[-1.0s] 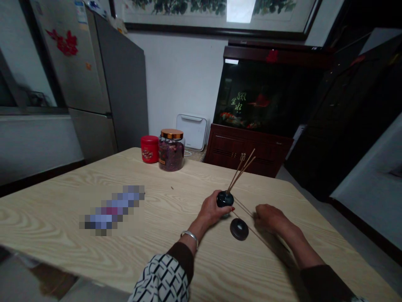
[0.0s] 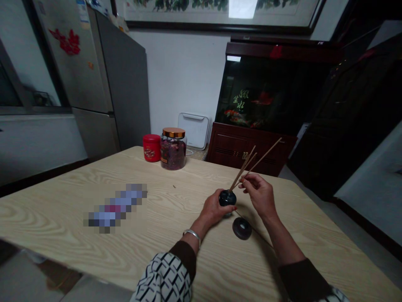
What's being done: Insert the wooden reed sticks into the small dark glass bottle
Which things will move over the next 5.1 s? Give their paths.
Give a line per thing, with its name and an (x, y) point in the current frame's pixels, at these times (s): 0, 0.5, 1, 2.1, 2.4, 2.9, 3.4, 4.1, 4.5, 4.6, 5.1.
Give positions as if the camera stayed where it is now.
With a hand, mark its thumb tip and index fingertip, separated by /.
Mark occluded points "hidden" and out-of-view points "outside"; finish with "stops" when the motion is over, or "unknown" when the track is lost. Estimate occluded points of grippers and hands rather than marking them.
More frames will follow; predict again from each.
small dark glass bottle: (227, 200) (227, 200) (228, 201) (227, 200) (227, 200) (230, 195) (232, 189) stops
bunch of wooden reed sticks: hidden hidden hidden (234, 171) (234, 171) (235, 165) (238, 158) stops
wooden reed stick: (256, 164) (231, 166) (231, 166) hidden hidden hidden hidden hidden hidden hidden hidden
wooden reed stick: (262, 237) (262, 237) (262, 230) (239, 174) hidden hidden hidden hidden hidden hidden hidden
left hand: (236, 208)/(228, 193) (236, 209)/(228, 194) (236, 209)/(228, 194) (235, 208)/(228, 193) (235, 208)/(228, 194) (223, 203)/(214, 182) (219, 203)/(221, 195) (241, 180)/(230, 92) (223, 226)/(224, 158) (223, 217)/(225, 159) (231, 200)/(223, 183)
right hand: (243, 179)/(243, 179) (250, 209)/(249, 210) (266, 228)/(263, 229) (234, 188)/(231, 189) (234, 197)/(233, 187) (227, 198)/(230, 187) (238, 196)/(241, 189) outside (352, 214)/(325, 153) (346, 208)/(320, 155) (234, 189)/(240, 178)

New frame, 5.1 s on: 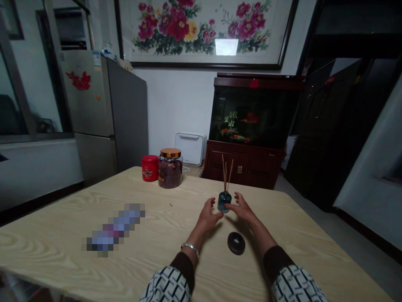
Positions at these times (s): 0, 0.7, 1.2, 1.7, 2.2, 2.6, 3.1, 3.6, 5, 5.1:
small dark glass bottle: (224, 202) (220, 213) (220, 214) (221, 213) (220, 214) (220, 215) (221, 214) (221, 214) (222, 229) (222, 229)
round dark bottle cap: (236, 243) (236, 243) (236, 243) (234, 240) (224, 195) (223, 201) (222, 203) (222, 203) (224, 211) (224, 211)
bunch of wooden reed sticks: (226, 174) (228, 178) (251, 212) (253, 228) stops
left hand: (224, 214)/(216, 198) (228, 222)/(222, 207) (228, 224)/(221, 209) (228, 225)/(221, 208) (228, 226)/(221, 209) (227, 226)/(221, 209) (226, 226)/(221, 208) (226, 226)/(222, 209) (219, 209)/(208, 221) (225, 173)/(214, 193)
right hand: (226, 203)/(232, 192) (220, 192)/(217, 197) (256, 215)/(259, 221) (233, 247)/(230, 228) (221, 197)/(231, 193) (221, 206)/(218, 194) (216, 194)/(217, 185) (221, 210)/(216, 194) (245, 202)/(248, 224) (266, 165)/(262, 198)

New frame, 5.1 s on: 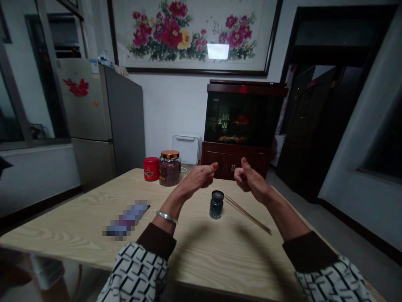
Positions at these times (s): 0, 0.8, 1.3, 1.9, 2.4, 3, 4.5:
round dark bottle cap: (217, 195) (217, 195) (216, 194) (216, 193) (216, 193) (232, 207) (224, 221)
left hand: (216, 165)/(209, 181) (199, 175)/(203, 197) unknown
right hand: (243, 160)/(242, 183) (252, 172)/(246, 197) (211, 192)/(221, 192) (213, 199)/(215, 191) (213, 202)/(212, 189) (227, 207)/(235, 202) (231, 179)/(233, 181)

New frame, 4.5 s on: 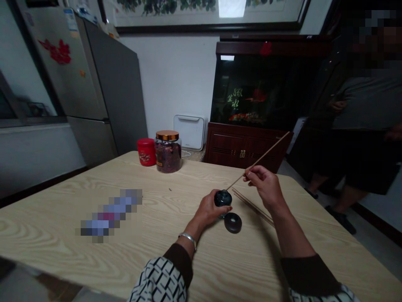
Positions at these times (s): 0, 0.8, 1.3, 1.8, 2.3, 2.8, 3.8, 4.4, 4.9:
wooden reed stick: (258, 161) (241, 165) (235, 168) (235, 168) (235, 168) (235, 168) hidden hidden hidden
wooden reed stick: hidden hidden hidden hidden (265, 181) (255, 162) (239, 168) stops
wooden reed stick: hidden hidden hidden hidden hidden hidden hidden (259, 198) (263, 164)
right hand: (247, 171)/(249, 173) (232, 180)/(232, 182) (260, 202)/(259, 204) (262, 205)/(260, 209) (267, 183)/(264, 182) (250, 168)/(248, 167) (259, 210)/(258, 211) (260, 197)/(258, 197) (255, 170)/(257, 168)

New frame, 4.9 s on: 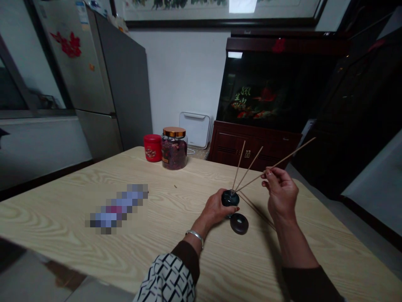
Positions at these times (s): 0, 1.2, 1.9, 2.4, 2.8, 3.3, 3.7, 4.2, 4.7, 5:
wooden reed stick: (275, 165) (253, 171) (253, 171) (253, 171) (253, 171) hidden hidden hidden hidden hidden
wooden reed stick: hidden hidden (265, 201) (281, 172) (257, 170) (238, 165) (238, 165) hidden hidden hidden
wooden reed stick: hidden hidden hidden hidden hidden hidden hidden (266, 201) (279, 171) (260, 166)
right hand: (267, 171)/(268, 169) (262, 212)/(261, 213) (267, 200)/(265, 202) (277, 174)/(279, 175) (251, 177)/(252, 176) (260, 209)/(261, 211) (261, 212)/(259, 212) (269, 202)/(264, 200) (279, 172)/(278, 173) (256, 171)/(255, 174)

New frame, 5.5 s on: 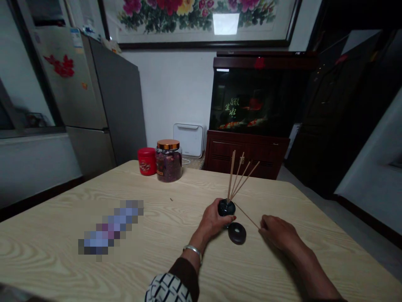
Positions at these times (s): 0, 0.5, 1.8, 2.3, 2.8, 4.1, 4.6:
small dark glass bottle: (226, 210) (227, 210) (226, 209) (228, 209) (224, 194) (234, 217) (225, 194)
bunch of wooden reed sticks: hidden hidden (233, 175) (235, 177) (233, 164) (246, 169) (234, 166)
wooden reed stick: (259, 228) (256, 215) hidden hidden hidden hidden hidden
left hand: (234, 219)/(228, 204) (234, 220)/(227, 205) (233, 219)/(227, 204) (231, 225)/(220, 194) (218, 210)/(215, 197) (214, 219)/(213, 161) (228, 205)/(218, 187)
right hand: (263, 226)/(264, 228) (260, 216)/(261, 222) (231, 198)/(231, 200) (224, 213)/(226, 204) (225, 196)/(231, 186) (321, 202)/(291, 159) (226, 192)/(232, 182)

